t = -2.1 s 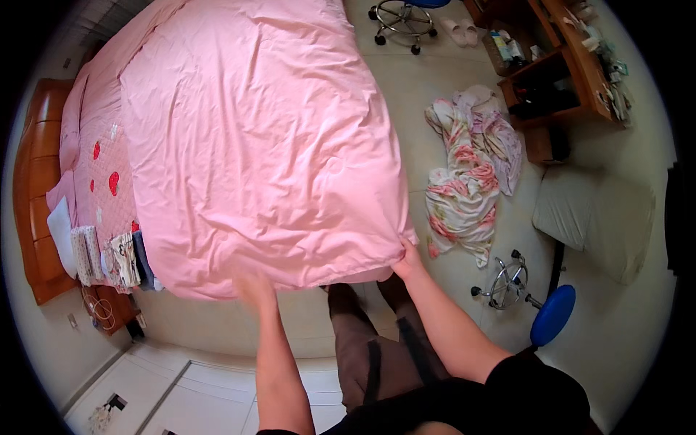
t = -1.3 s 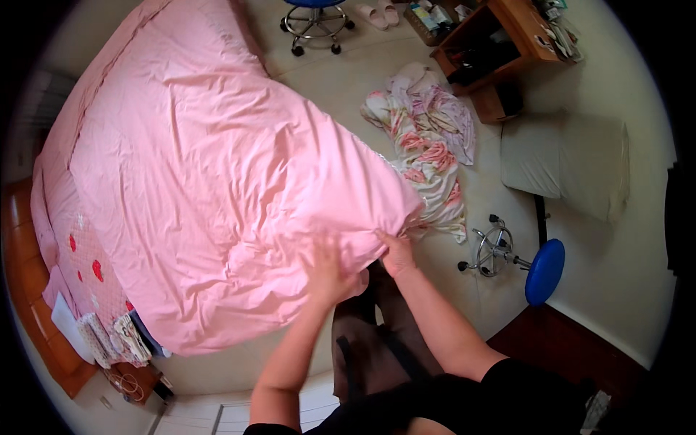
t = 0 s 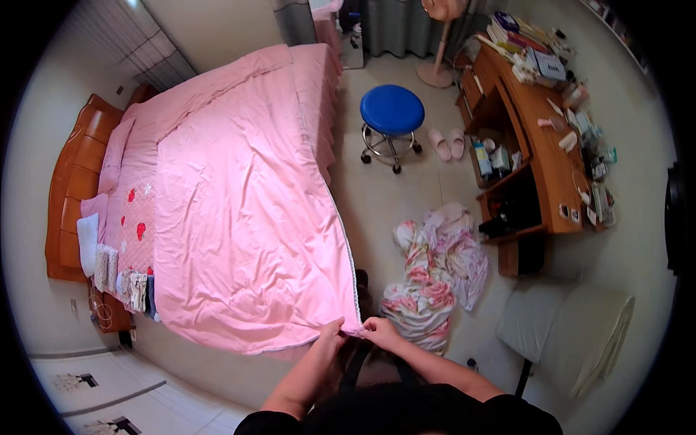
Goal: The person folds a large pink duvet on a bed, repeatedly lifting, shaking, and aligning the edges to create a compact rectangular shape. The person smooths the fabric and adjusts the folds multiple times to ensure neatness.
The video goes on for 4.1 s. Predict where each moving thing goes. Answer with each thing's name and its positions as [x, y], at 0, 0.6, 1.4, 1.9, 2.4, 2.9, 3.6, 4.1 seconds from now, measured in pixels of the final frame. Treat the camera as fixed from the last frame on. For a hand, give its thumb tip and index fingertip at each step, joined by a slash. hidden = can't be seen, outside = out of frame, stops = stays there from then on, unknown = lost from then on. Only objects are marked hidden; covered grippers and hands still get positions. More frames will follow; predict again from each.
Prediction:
large pink duvet: [245, 207] [244, 189] [236, 154] [243, 155] [239, 150] [239, 139] [246, 121] [251, 121]
left hand: [340, 315]/[344, 315] [316, 305]/[316, 308] [314, 171]/[304, 173] [307, 153]/[308, 154] [292, 157]/[299, 160] [306, 150]/[302, 157] [269, 134]/[274, 137] [292, 117]/[294, 119]
right hand: [360, 331]/[363, 329] [361, 160]/[357, 160] [315, 119]/[316, 122] [301, 122]/[306, 123] [305, 118]/[304, 121] [306, 87]/[309, 89] [292, 88]/[285, 90] [300, 76]/[299, 76]

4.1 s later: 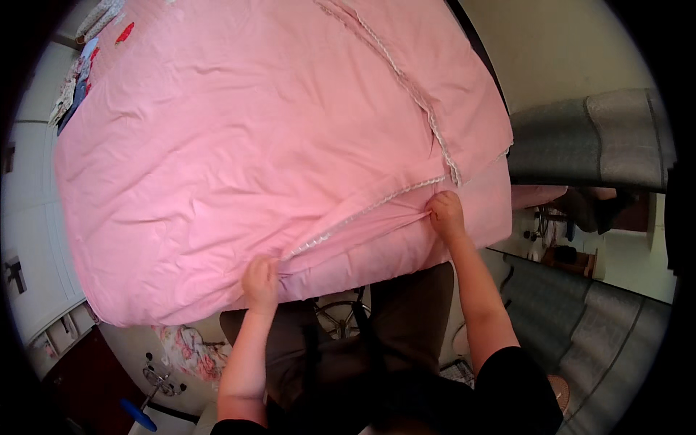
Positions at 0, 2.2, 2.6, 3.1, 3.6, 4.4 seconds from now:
large pink duvet: [266, 147] [236, 165] [259, 170] [276, 152] [281, 144] [278, 166]
left hand: [276, 260]/[273, 264] [239, 293]/[240, 292] [232, 294]/[235, 291] [251, 277]/[254, 273] [243, 280]/[246, 278] [244, 303]/[242, 301]
right hand: [428, 205]/[427, 205] [320, 235]/[314, 229] [376, 228]/[371, 224] [469, 154]/[458, 156] [481, 148]/[482, 151] [469, 202]/[463, 200]

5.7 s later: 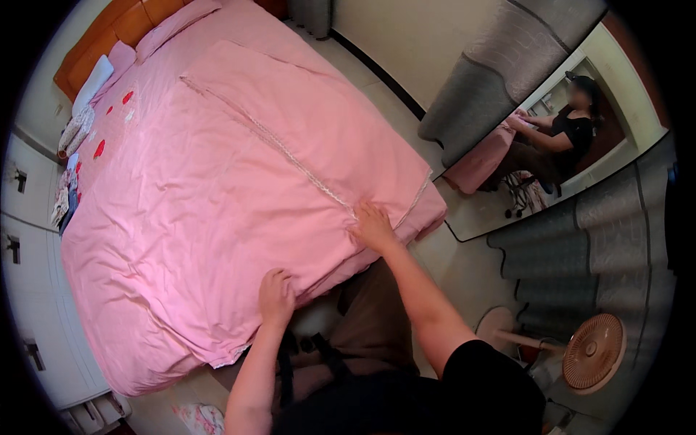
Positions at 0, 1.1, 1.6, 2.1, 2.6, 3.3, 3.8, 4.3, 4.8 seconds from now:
large pink duvet: [239, 212] [234, 199] [236, 201] [237, 205] [241, 211] [231, 223] [242, 201] [245, 203] [261, 208]
left hand: [286, 285]/[282, 277] [318, 181]/[310, 171] [337, 228]/[327, 214] [300, 285]/[303, 269] [283, 318]/[289, 313] [283, 287]/[285, 276] [300, 186]/[290, 172] [294, 198]/[283, 179] [345, 228]/[341, 203]
right hand: [355, 224]/[358, 208] [415, 150]/[413, 149] [413, 164]/[414, 167] [423, 156]/[424, 157] [439, 171]/[440, 169] [395, 198]/[394, 189] [304, 222]/[301, 204] [374, 183]/[381, 163] [423, 211]/[424, 210]

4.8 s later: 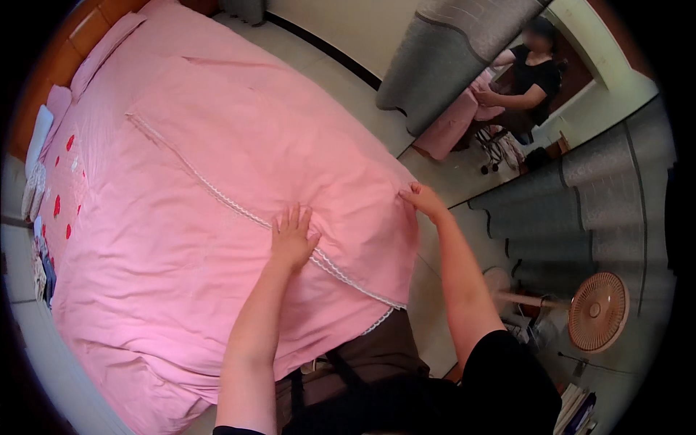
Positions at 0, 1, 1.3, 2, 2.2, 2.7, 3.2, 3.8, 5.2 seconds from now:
large pink duvet: [223, 234] [216, 263] [218, 268] [221, 266] [218, 258] [188, 283] [168, 321] [172, 327] [184, 329]
left hand: [317, 235]/[307, 208] [375, 283]/[365, 252] [361, 333]/[353, 304] [328, 219]/[307, 209] [321, 218]/[305, 212] [308, 170]/[278, 165] [235, 222]/[237, 203] [224, 327]/[220, 315] [309, 352]/[308, 338]
right hand: [398, 196]/[399, 193] [428, 220]/[422, 215] [427, 218]/[422, 214] [431, 226]/[420, 213] [431, 232]/[417, 213] [374, 303]/[347, 282] [332, 352]/[302, 340] [303, 386]/[287, 373] [366, 296]/[367, 287]

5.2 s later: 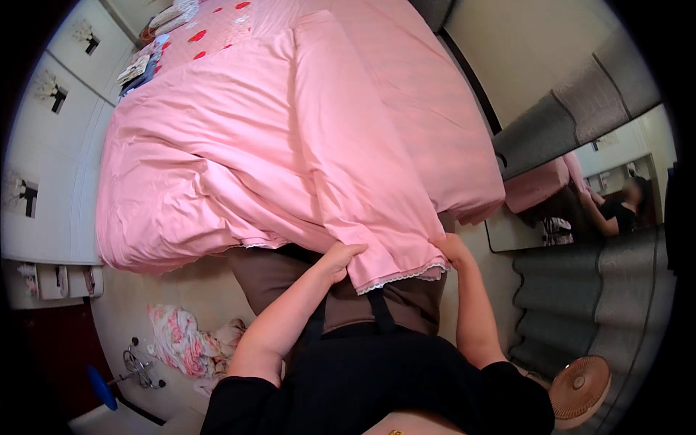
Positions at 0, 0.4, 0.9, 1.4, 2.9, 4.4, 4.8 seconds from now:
large pink duvet: [272, 163] [269, 146] [240, 146] [215, 145] hidden [303, 97] hidden
left hand: [365, 246]/[367, 240] [346, 246]/[319, 238] [325, 231]/[325, 217] [245, 293]/[253, 286] unknown
right hand: [429, 240]/[430, 239] [412, 240]/[409, 234] [347, 223]/[339, 226] [337, 126]/[344, 140] unknown

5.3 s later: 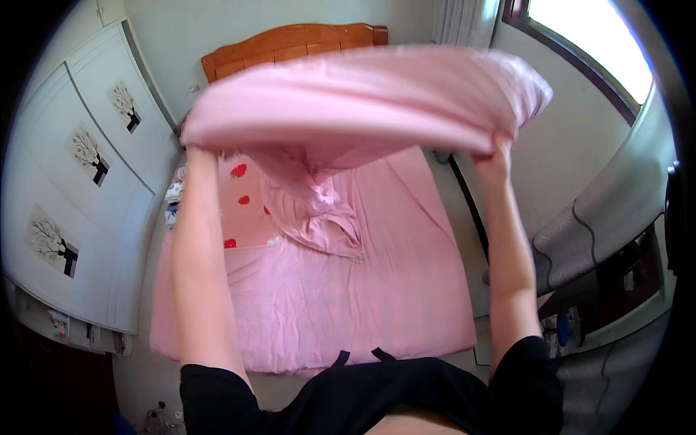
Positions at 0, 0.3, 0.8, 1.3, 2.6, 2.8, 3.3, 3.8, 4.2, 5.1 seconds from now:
large pink duvet: [343, 125] [339, 241] [333, 256] [336, 284] [328, 266] [335, 276] [336, 273] [336, 271] [350, 276] [322, 238]
left hand: [232, 107]/[234, 92] [263, 255]/[266, 247] [220, 295]/[221, 285] [237, 364]/[235, 355] [291, 292]/[284, 288] [287, 309]/[276, 305] [325, 324]/[326, 322] [300, 327]/[297, 326] [271, 314]/[266, 310] [185, 254]/[194, 255]
right hand: [499, 131]/[496, 120] [452, 267]/[443, 263] [464, 283]/[465, 278] [400, 371]/[411, 365] [392, 287]/[396, 283] [411, 290]/[414, 290] [324, 314]/[330, 317] [328, 303]/[327, 307] [423, 273]/[430, 272] [465, 198]/[459, 202]

